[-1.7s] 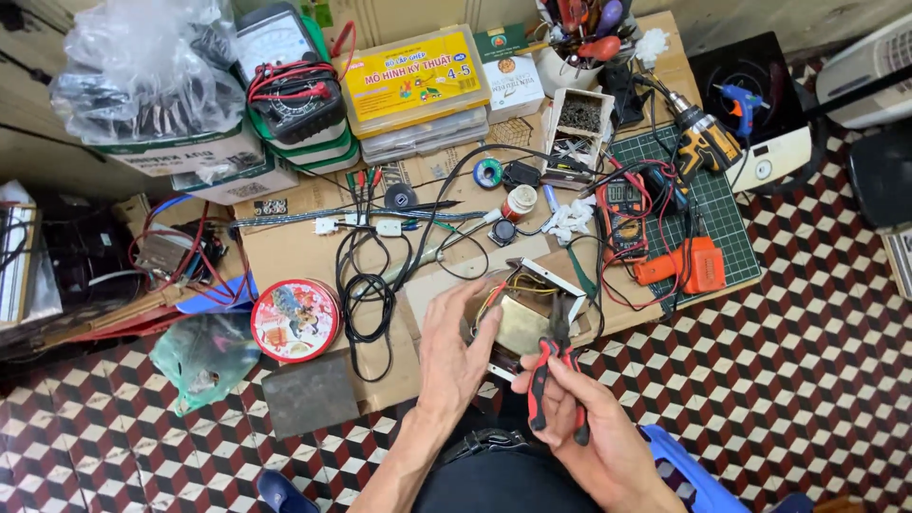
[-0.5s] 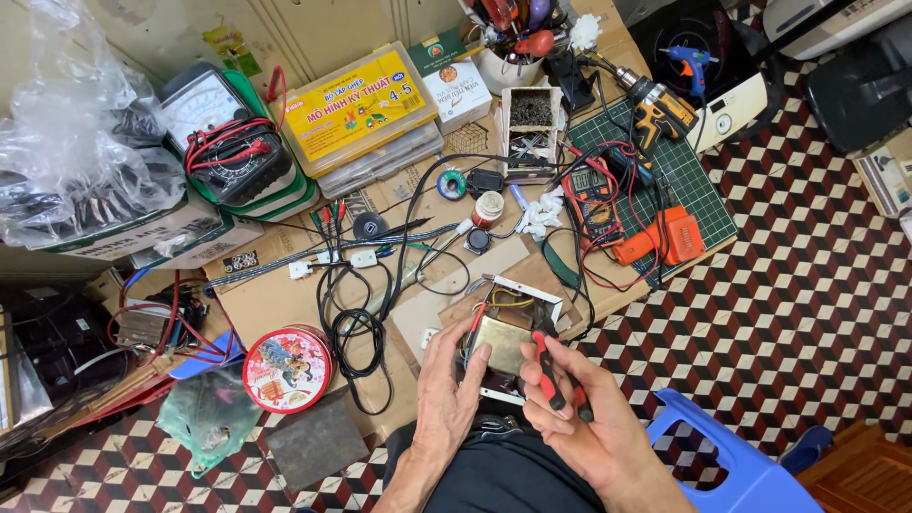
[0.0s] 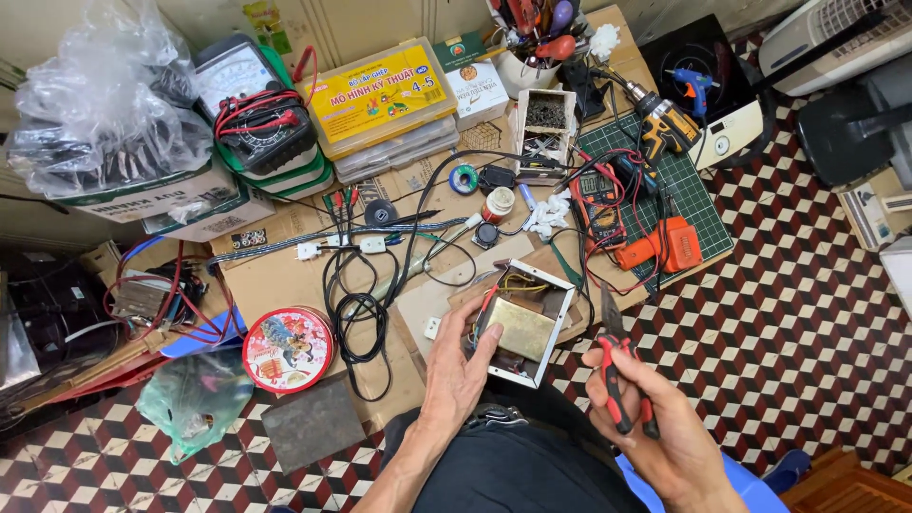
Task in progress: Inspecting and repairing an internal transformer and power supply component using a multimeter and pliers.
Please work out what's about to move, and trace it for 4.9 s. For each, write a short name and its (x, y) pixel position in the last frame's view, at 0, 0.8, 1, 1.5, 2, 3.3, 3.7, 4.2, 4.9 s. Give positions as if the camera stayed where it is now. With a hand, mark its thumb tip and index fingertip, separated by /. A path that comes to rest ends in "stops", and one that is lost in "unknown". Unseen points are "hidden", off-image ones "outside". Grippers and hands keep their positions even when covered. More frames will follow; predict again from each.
red and black pliers: (620, 359) (614, 378) (617, 376) (670, 321) (569, 227) hidden hidden hidden hidden
transformer in open white metal case: (523, 326) (528, 333) (527, 334) (513, 326) (513, 326) (513, 326) (513, 326) (505, 317) (504, 319)
white plug adapter: (432, 328) (432, 328) (432, 328) (432, 328) (432, 328) (594, 310) (588, 235) (528, 252) (522, 261)
left hand: (497, 330)/(483, 297) (520, 303)/(514, 280) (522, 302)/(518, 280) (438, 292)/(431, 272) (405, 355)/(383, 344) (617, 335)/(569, 308) (602, 334)/(538, 337) (545, 329)/(474, 339) (543, 327)/(481, 339)
right hand: (621, 353)/(585, 362) (614, 375)/(581, 375) (617, 373)/(584, 374) (653, 333)/(635, 333) (572, 237)/(575, 217) (617, 280)/(573, 284) (598, 242)/(564, 233) (543, 242)/(516, 242) (535, 253)/(508, 252)

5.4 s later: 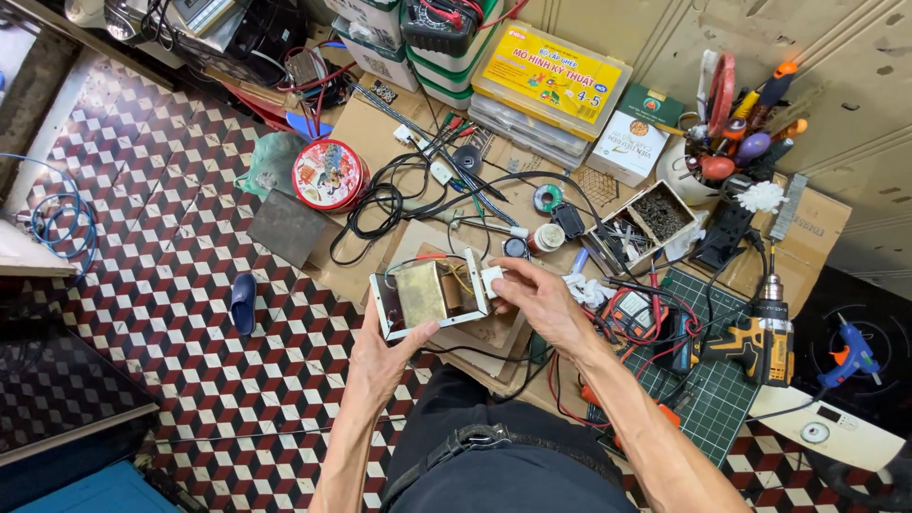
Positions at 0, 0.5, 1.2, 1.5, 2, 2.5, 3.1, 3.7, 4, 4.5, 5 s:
left hand: (436, 326)/(394, 274) (433, 326)/(390, 273) (434, 326)/(368, 278) (431, 327)/(368, 278) (432, 327)/(370, 280) stops

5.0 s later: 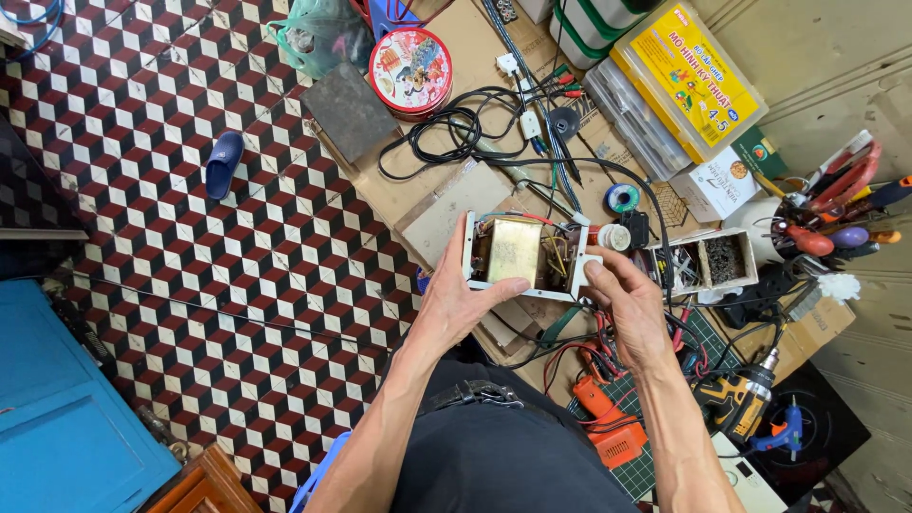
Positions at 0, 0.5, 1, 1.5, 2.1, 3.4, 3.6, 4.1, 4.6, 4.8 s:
transformer in open white metal case: (522, 255) (523, 256) (523, 255) (522, 255) (522, 254) (522, 249) (525, 248) stops
left hand: (525, 287)/(465, 214) (526, 289)/(465, 214) (525, 289)/(465, 214) (525, 289)/(464, 214) (525, 288)/(464, 214) (527, 286)/(458, 212) (529, 285)/(461, 211) (531, 281)/(467, 211) (530, 268)/(479, 194) (528, 272)/(479, 199)

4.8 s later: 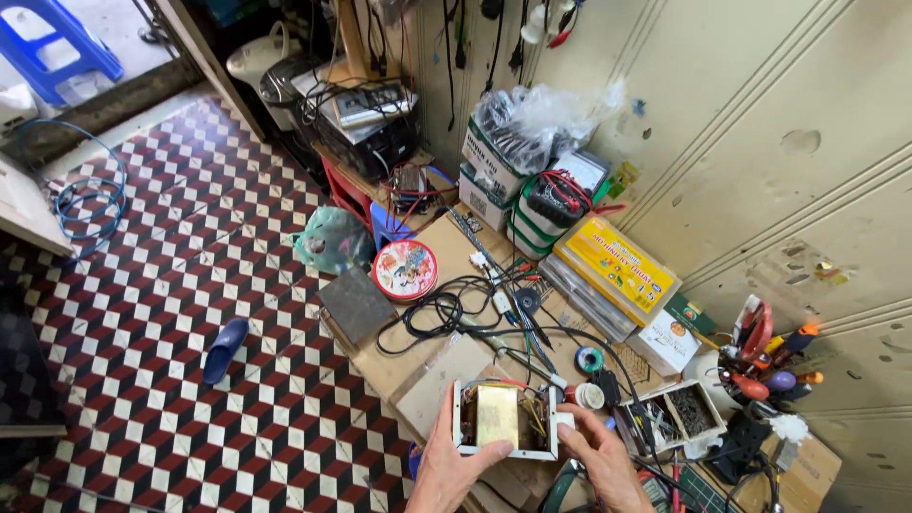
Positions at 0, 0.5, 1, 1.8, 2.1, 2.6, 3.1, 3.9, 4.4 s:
white plug adapter: (564, 423) (563, 425) (558, 428) (562, 426) (561, 427) (559, 431) (565, 428) (605, 459) (585, 467)
left hand: (507, 447)/(458, 382) (546, 480)/(525, 381) (560, 484)/(549, 393) (565, 483)/(545, 390) (562, 482)/(544, 389) (554, 479)/(542, 388) (556, 477)/(544, 386) (527, 425)/(524, 396) (525, 407)/(531, 394)
right hand: (565, 427)/(557, 410) (561, 433)/(555, 413) (560, 433)/(555, 413) (563, 431)/(559, 412) (561, 432)/(556, 411) (558, 438)/(553, 420) (566, 432)/(559, 418) (621, 459)/(603, 443) (606, 464)/(582, 447)

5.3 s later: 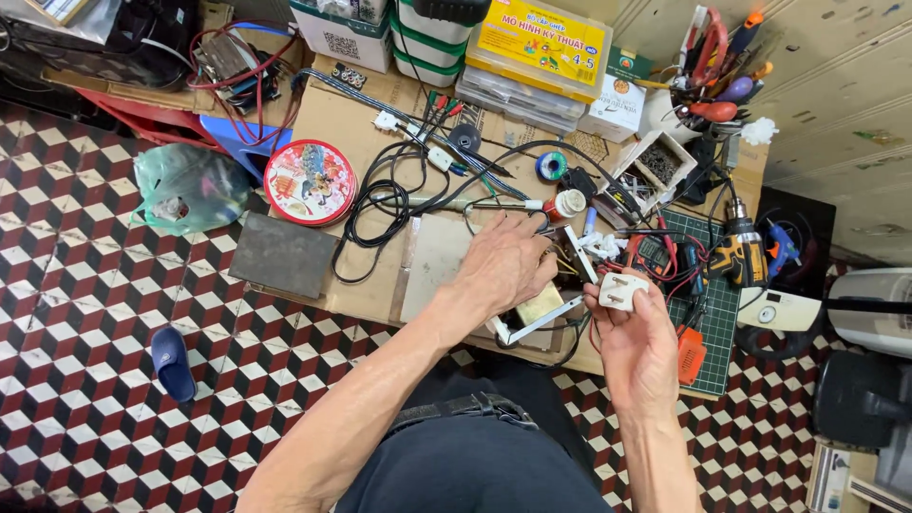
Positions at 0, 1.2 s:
left hand: (548, 258)/(543, 247) (561, 275)/(551, 275)

